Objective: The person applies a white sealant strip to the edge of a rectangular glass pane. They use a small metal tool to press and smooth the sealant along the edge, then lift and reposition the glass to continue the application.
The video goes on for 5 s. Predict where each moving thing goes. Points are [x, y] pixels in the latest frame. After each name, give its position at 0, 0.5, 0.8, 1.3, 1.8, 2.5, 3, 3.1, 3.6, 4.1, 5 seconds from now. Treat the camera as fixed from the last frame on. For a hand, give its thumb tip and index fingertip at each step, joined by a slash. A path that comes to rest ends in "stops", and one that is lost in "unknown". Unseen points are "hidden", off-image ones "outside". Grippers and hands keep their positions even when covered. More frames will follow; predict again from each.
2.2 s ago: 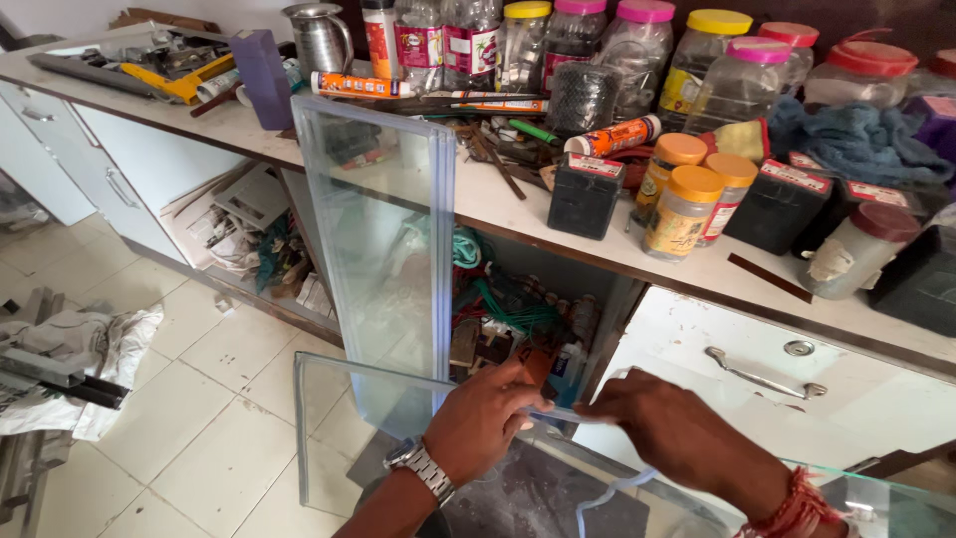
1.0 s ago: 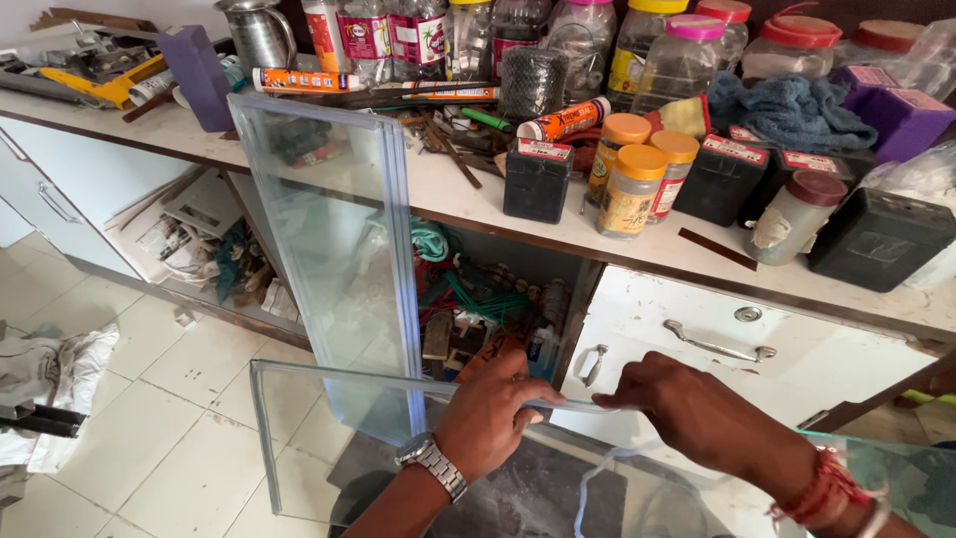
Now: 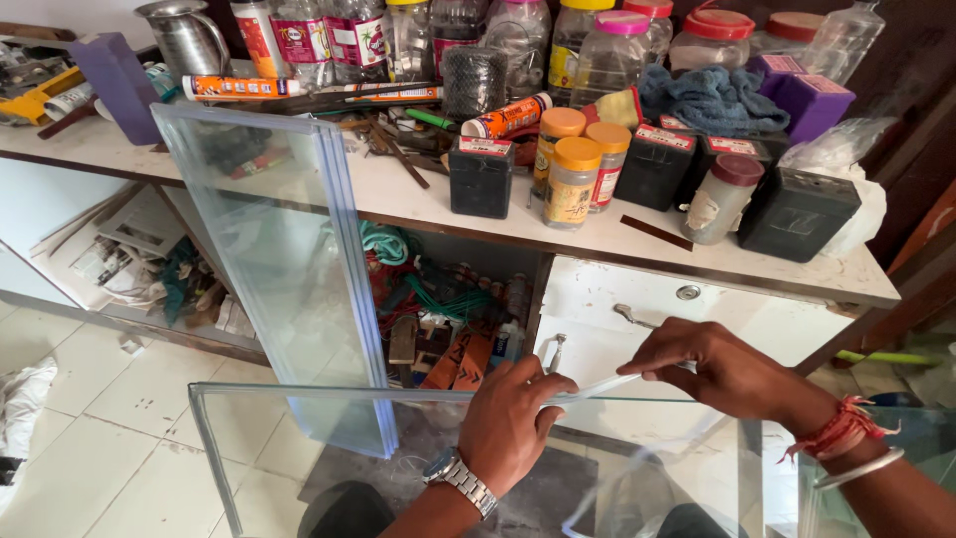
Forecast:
rectangular glass pane: [568, 471] [574, 477] [564, 477] [588, 478] [606, 478] [604, 484] [515, 469] [507, 468] [506, 455] [505, 458] [523, 457]
translucent white sealant strip: [597, 387] [602, 401] [596, 398] [614, 398] [648, 393] [656, 399] [683, 406] [684, 404] [701, 406] [699, 404] [758, 410]
left hand: [559, 415]/[571, 391] [555, 415]/[578, 397] [557, 411]/[576, 400] [602, 414]/[604, 399] [602, 412]/[625, 397] [606, 410]/[642, 400] [661, 415]/[669, 407] [655, 414]/[669, 403] [642, 415]/[681, 405] [638, 414]/[676, 405] [694, 419]/[736, 410]
right hand: [654, 379]/[618, 368] [659, 406]/[606, 389] [660, 398]/[608, 382] [661, 414]/[607, 389] [708, 388]/[661, 367] [738, 411]/[671, 388] [723, 422]/[670, 392] [730, 418]/[682, 390] [773, 411]/[711, 395] [776, 417]/[712, 395] [819, 412]/[767, 397]

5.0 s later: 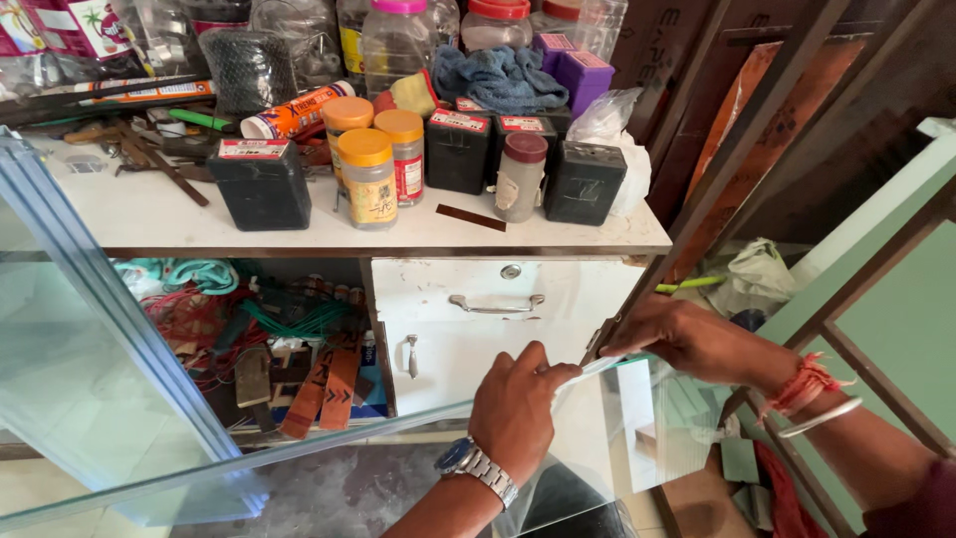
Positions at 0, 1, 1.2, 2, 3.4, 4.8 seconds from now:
rectangular glass pane: [388, 486] [409, 493] [368, 502] outside outside [289, 516]
translucent white sealant strip: [595, 368] [576, 384] [569, 386] [471, 435] [512, 392] [511, 384]
left hand: [545, 392]/[578, 372] [434, 455]/[418, 396] [286, 519]/[257, 484] outside [478, 426]/[482, 406] [480, 419]/[491, 394]
right hand: [641, 355]/[599, 353] [645, 384]/[615, 356] [633, 381]/[609, 363] [518, 436]/[485, 419] [556, 373]/[527, 363] [569, 379]/[509, 376]

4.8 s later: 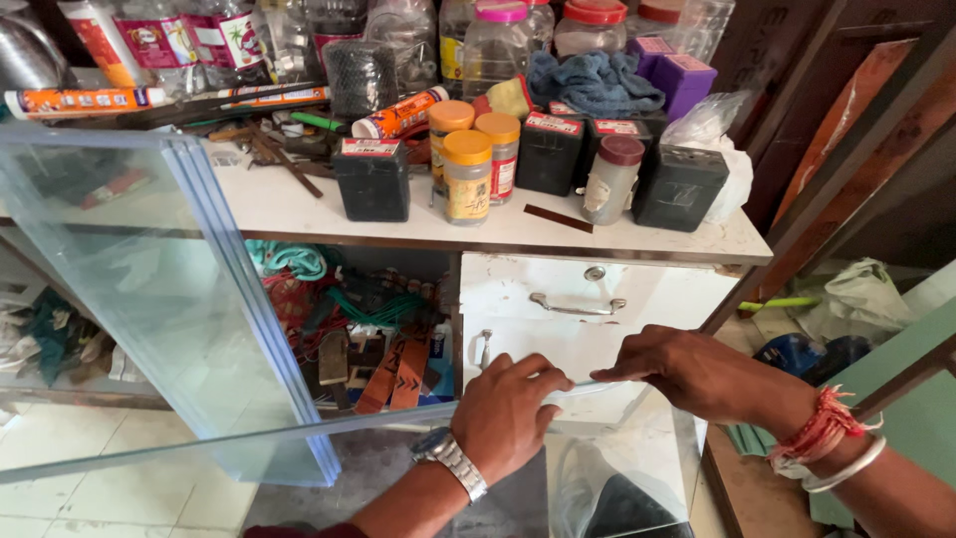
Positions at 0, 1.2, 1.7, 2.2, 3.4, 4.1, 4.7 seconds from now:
rectangular glass pane: [373, 478] [418, 466] [425, 465] [427, 464] [430, 464] [452, 458] [475, 452]
translucent white sealant strip: [586, 383] [620, 393] [646, 385] [647, 383] [641, 392] [656, 389] [695, 379]
left hand: [553, 414]/[565, 391] [583, 418]/[592, 402] [618, 407]/[621, 391] [617, 406]/[633, 385] [607, 416]/[608, 394] [632, 410]/[637, 393] [650, 401]/[661, 382]
right hand: [647, 384]/[584, 375] [687, 387]/[624, 377] [695, 396]/[660, 374] [722, 378]/[656, 368] [731, 402]/[651, 378] [728, 399]/[651, 380] [704, 401]/[667, 370]

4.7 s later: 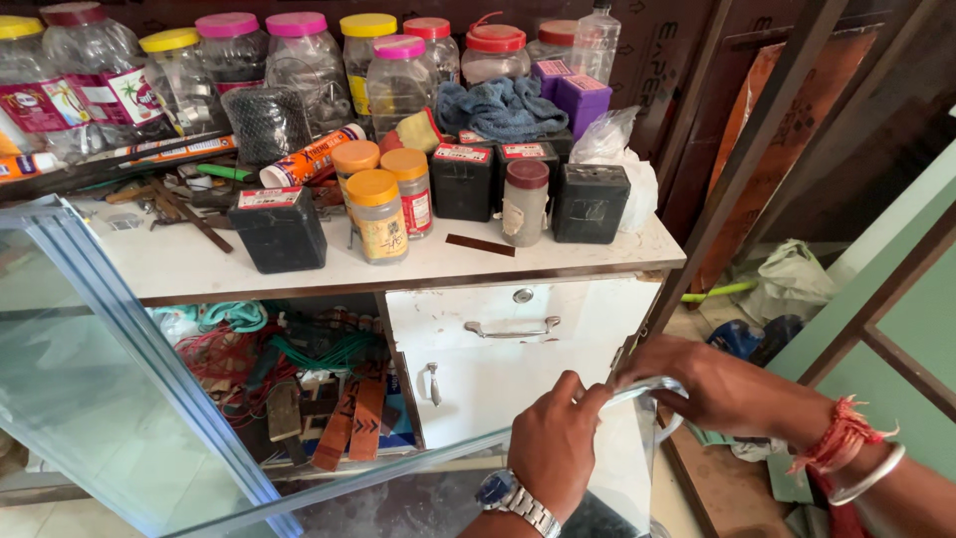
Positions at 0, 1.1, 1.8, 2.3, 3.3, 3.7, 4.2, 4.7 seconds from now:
rectangular glass pane: [426, 501] [427, 508] [414, 512] [414, 505] [536, 453] [524, 459] [509, 467] [492, 476]
translucent white sealant strip: [635, 389] [651, 399] [664, 386] [666, 401] [688, 411] [677, 411] [681, 403] [677, 411]
small flat rusty metal blade: [480, 245] [480, 245] [480, 245] [480, 245] [480, 245] [480, 245] [497, 261] [708, 351]
left hand: [596, 417]/[604, 396] [624, 411]/[638, 400] [622, 419]/[650, 399] [637, 421]/[625, 414] [655, 424]/[655, 415] [650, 427]/[655, 415] [659, 412]/[666, 404] [653, 426]/[656, 418]
right hand: [647, 409]/[609, 382] [702, 407]/[648, 387] [720, 398]/[666, 378] [677, 395]/[656, 390] [704, 393]/[691, 386] [559, 288]/[540, 262] [527, 274]/[521, 261] [747, 373]/[730, 375]

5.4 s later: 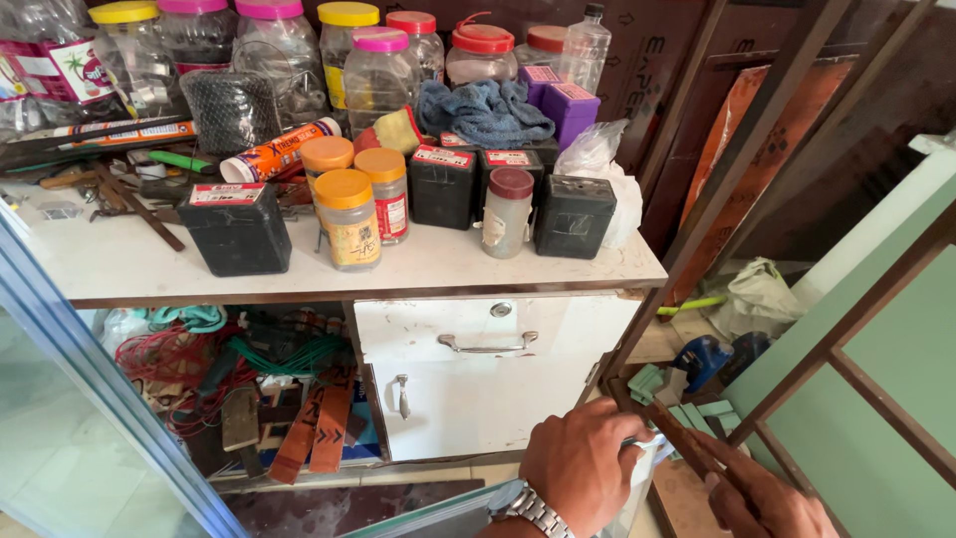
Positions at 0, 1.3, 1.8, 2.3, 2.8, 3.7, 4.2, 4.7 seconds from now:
rectangular glass pane: [448, 522] [426, 533] [398, 531] [408, 533] [408, 529] outside outside outside
translucent white sealant strip: [653, 445] [653, 442] [638, 427] [639, 432] [634, 425] [647, 423] [651, 426] [666, 429]
small flat rusty metal blade: [681, 439] [668, 426] [666, 429] [669, 430] [654, 419] [650, 349] [639, 345] [689, 400]
left hand: [635, 456]/[641, 444] [637, 451]/[647, 443] [628, 436]/[636, 430] [632, 437]/[638, 430] [623, 430]/[633, 426] [639, 436]/[634, 426] [653, 436]/[648, 428] [652, 426]/[649, 430]
right hand: [716, 477]/[710, 444] [705, 457]/[682, 415] [692, 450]/[665, 407] [705, 468]/[679, 413] [693, 455]/[665, 406] [671, 378]/[664, 363] [671, 373]/[664, 360] [729, 440]/[717, 402]

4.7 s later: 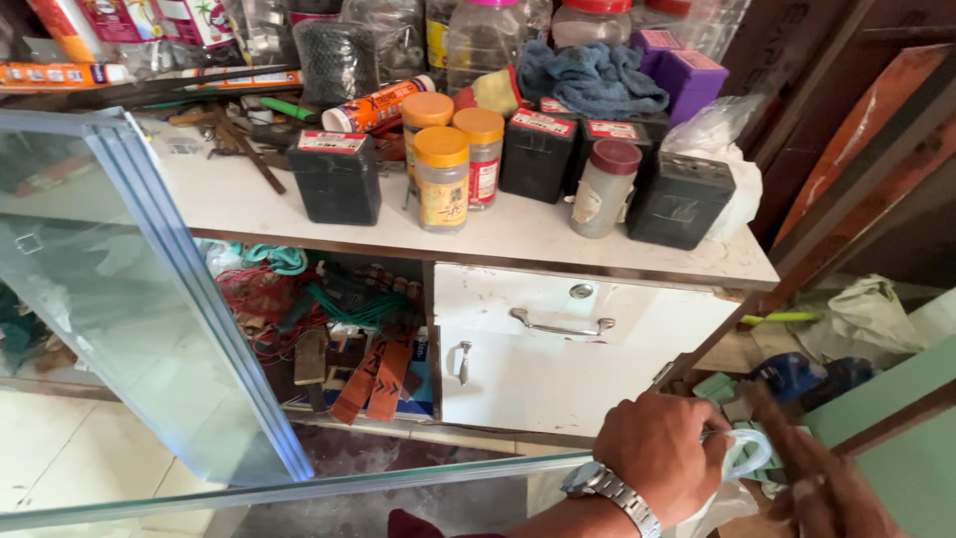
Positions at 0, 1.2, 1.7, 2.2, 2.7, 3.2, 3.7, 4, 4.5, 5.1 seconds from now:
rectangular glass pane: [381, 505] [364, 519] [355, 518] [363, 514] [354, 507] [358, 506] [362, 510] [386, 488] [461, 475] [540, 461]
translucent white sealant strip: [744, 445] [735, 446] [732, 448] [735, 458] [731, 438] [721, 437] [725, 442] [731, 436] [712, 437] [707, 439]
small flat rusty metal blade: [769, 418] [740, 409] [738, 405] [738, 412] [781, 457] [753, 443] [724, 400] [775, 438] [609, 250] [590, 254]
left hand: [729, 439]/[723, 443] [721, 437]/[713, 436] [726, 444]/[716, 441] [726, 446]/[717, 439] [715, 445]/[710, 437] [712, 442]/[713, 436] [718, 442]/[715, 432] [712, 440]/[711, 430] [684, 440]/[687, 410] [679, 454]/[671, 422]
right hand: [808, 470]/[801, 427] [753, 441]/[755, 392] [747, 426]/[750, 385] [745, 426]/[745, 389] [760, 434]/[760, 403] [763, 433]/[762, 407] [763, 432]/[760, 411] [665, 441]/[667, 432] [657, 269]/[637, 244] [716, 435]/[697, 395]

